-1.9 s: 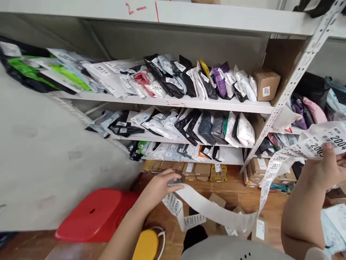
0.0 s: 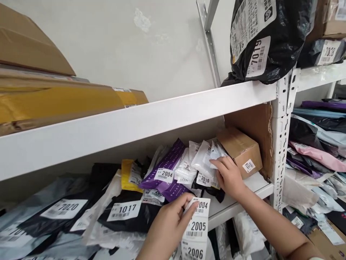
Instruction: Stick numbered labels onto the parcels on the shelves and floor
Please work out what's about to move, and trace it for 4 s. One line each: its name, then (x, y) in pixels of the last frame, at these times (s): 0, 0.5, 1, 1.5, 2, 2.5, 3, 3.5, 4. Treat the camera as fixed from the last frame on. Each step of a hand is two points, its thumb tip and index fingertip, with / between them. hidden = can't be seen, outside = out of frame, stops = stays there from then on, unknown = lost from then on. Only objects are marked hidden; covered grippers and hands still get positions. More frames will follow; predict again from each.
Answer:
long strip of numbered labels: (196, 233) (196, 242) (203, 210) (204, 197) (204, 199) (204, 201) (203, 221) (206, 226) (205, 230)
label 2004: (200, 207) (201, 206) (201, 188) (200, 179) (200, 181) (201, 181) (200, 182) (200, 190) (199, 192)
label 2005: (196, 227) (198, 223) (201, 205) (203, 190) (203, 192) (202, 193) (200, 198) (203, 206) (199, 208)
label 2006: (194, 251) (196, 243) (203, 223) (206, 205) (206, 207) (206, 209) (203, 216) (206, 222) (204, 223)
label 2007: hidden outside hidden hidden hidden hidden (203, 229) (208, 237) (207, 239)
label 2008: hidden hidden hidden hidden hidden hidden (204, 241) (209, 252) (210, 254)
left hand: (196, 203)/(193, 212) (198, 199)/(202, 182) (195, 188)/(198, 176) (195, 175)/(197, 162) (195, 177)/(197, 165) (196, 177)/(197, 165) (197, 182)/(197, 166) (198, 192)/(198, 199) (195, 191)/(198, 194)
right hand: (218, 170)/(206, 163) (203, 169)/(202, 167) (212, 170)/(204, 167) (219, 170)/(217, 154) (221, 167)/(221, 152) (221, 167)/(218, 155) (201, 183)/(201, 178) (200, 185)/(206, 181) (208, 166)/(204, 158)

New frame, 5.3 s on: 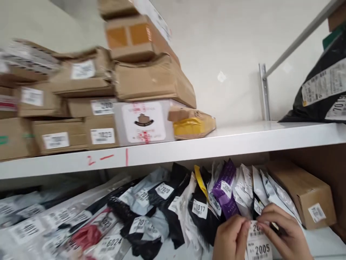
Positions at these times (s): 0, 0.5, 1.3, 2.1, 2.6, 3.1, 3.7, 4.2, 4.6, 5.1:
long strip of numbered labels: (259, 247) outside outside outside outside (39, 245) (110, 181) (66, 222) (32, 221) (74, 215)
label 2004: (256, 228) (182, 227) (140, 135) hidden hidden hidden hidden hidden hidden hidden
label 2005: (259, 251) outside (53, 216) (125, 83) stops
label 2006: hidden hidden (99, 227) (130, 133) (109, 129) (116, 104) (114, 76) (125, 30) stops
label 2007: hidden hidden outside (86, 167) (47, 165) (57, 133) (59, 120) (60, 109) (35, 96) (41, 45)
label 2008: hidden hidden outside (54, 210) (23, 206) (51, 165) (59, 153) (64, 144) (40, 131) (35, 84)
label 2011: hidden hidden outside (65, 243) (25, 242) (57, 198) (69, 188) (78, 181) (53, 162) (69, 120)
label 2012: hidden hidden hidden outside outside (39, 243) (54, 233) (65, 226) (43, 198) (77, 144)
label 2013: hidden hidden hidden outside outside outside outside outside (21, 240) (81, 174)
left hand: (249, 223)/(254, 231) (160, 236)/outside (26, 237)/(45, 257) (59, 159)/(88, 168) outside/(73, 142) outside/(71, 108) (46, 105)/(78, 110) (42, 116)/(66, 129) outside/(63, 105) (29, 105)/(76, 113)
right hand: (261, 225)/(256, 225) (180, 232)/(168, 244) (117, 147)/(111, 118) (134, 78)/(135, 79) (27, 133)/(54, 127) (58, 98)/(61, 92) (61, 52)/(51, 52) (79, 26)/outside (58, 102)/(63, 89) (50, 22)/(40, 25)

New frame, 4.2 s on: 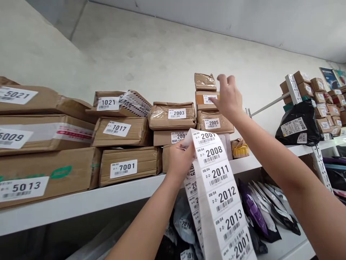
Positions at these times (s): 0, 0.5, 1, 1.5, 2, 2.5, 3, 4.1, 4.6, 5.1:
long strip of numbered labels: (223, 195) (214, 193) (232, 187) (215, 193) (225, 194) (251, 209) (251, 211) (266, 218) (274, 236) (308, 226)
label 2007: (207, 137) (212, 131) (199, 109) (203, 84) (206, 87) (206, 87) (206, 87) (206, 87) hidden hidden
label 2008: (212, 154) (212, 147) (211, 127) (211, 144) (219, 154) (242, 171) (241, 169) (242, 149) (241, 146) (241, 146)
label 2011: (218, 174) (213, 162) (214, 142) (212, 159) (223, 169) (246, 183) (246, 182) (257, 184) (263, 208) (302, 211)
label 2012: (224, 196) (213, 181) (218, 154) (214, 175) (225, 187) (248, 199) (250, 198) hidden (270, 220) hidden
label 2013: (231, 222) (215, 202) (224, 168) (217, 195) (227, 206) (253, 218) (253, 217) hidden (273, 230) hidden
left hand: (203, 140)/(198, 148) (213, 136)/(209, 135) (212, 135)/(206, 139) (208, 151)/(204, 159) (217, 160)/(216, 170) (242, 174)/(241, 182) (242, 170)/(241, 171) (254, 191)/(247, 201) (260, 217)/(257, 227) (287, 205)/(290, 215)
right hand: (208, 101)/(212, 83) (213, 134)/(215, 129) (205, 102)/(202, 103) (204, 84)/(202, 76) (223, 147)/(221, 145) (247, 173)/(246, 170) (247, 170)/(245, 167) (242, 144)/(244, 144) (263, 163)/(259, 155) (301, 211)/(300, 215)

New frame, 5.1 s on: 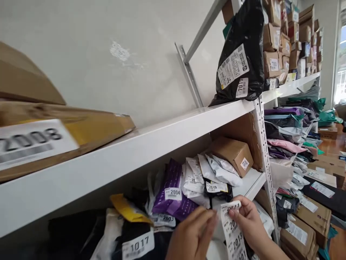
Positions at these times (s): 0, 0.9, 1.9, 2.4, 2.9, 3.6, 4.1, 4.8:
long strip of numbered labels: (234, 233) (223, 196) (222, 210) (220, 219) (230, 220) (231, 199) (232, 207) (235, 206)
label 2011: (231, 207) hidden (214, 180) (212, 178) (213, 180) hidden hidden hidden
label 2012: hidden hidden (217, 191) (214, 187) (219, 182) (225, 175) (221, 174) hidden
left hand: (213, 207)/(216, 216) (191, 192)/(203, 185) (210, 175)/(208, 183) (208, 175)/(207, 178) (210, 176)/(208, 178) (218, 164)/(221, 174) (219, 170)/(216, 174) (222, 168)/(218, 164)
right hand: (228, 212)/(229, 210) (226, 179)/(226, 182) (215, 175)/(211, 185) (215, 177)/(217, 187) (222, 192)/(231, 202) (228, 171)/(224, 177) (225, 170)/(229, 181) (228, 174)/(227, 183)

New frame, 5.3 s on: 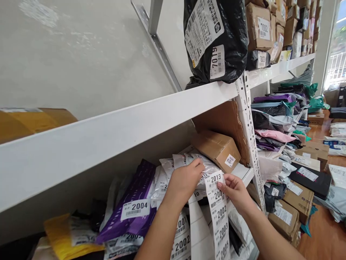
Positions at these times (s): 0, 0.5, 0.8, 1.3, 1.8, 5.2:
long strip of numbered labels: (220, 217) (217, 209) (215, 204) (213, 198) (222, 202) hidden
label 2013: (215, 179) (205, 169) (206, 168) (204, 167) (206, 167) hidden
left hand: (200, 172)/(203, 173) (203, 167)/(200, 173) (203, 166)/(200, 174) (201, 165)/(199, 170) (202, 166)/(200, 168) outside
right hand: (217, 184)/(218, 185) (206, 167)/(210, 177) (206, 167)/(205, 174) (208, 166)/(206, 175) (212, 174)/(216, 182) unknown

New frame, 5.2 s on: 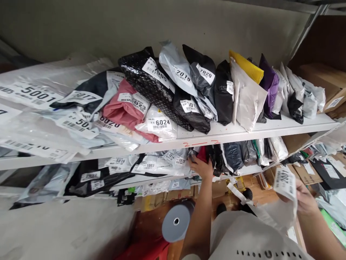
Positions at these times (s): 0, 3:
long strip of numbered labels: (284, 199) (198, 170)
left hand: (208, 158)/(195, 153) (197, 150)/(196, 145)
right hand: (286, 194)/(278, 189) (196, 160)/(198, 159)

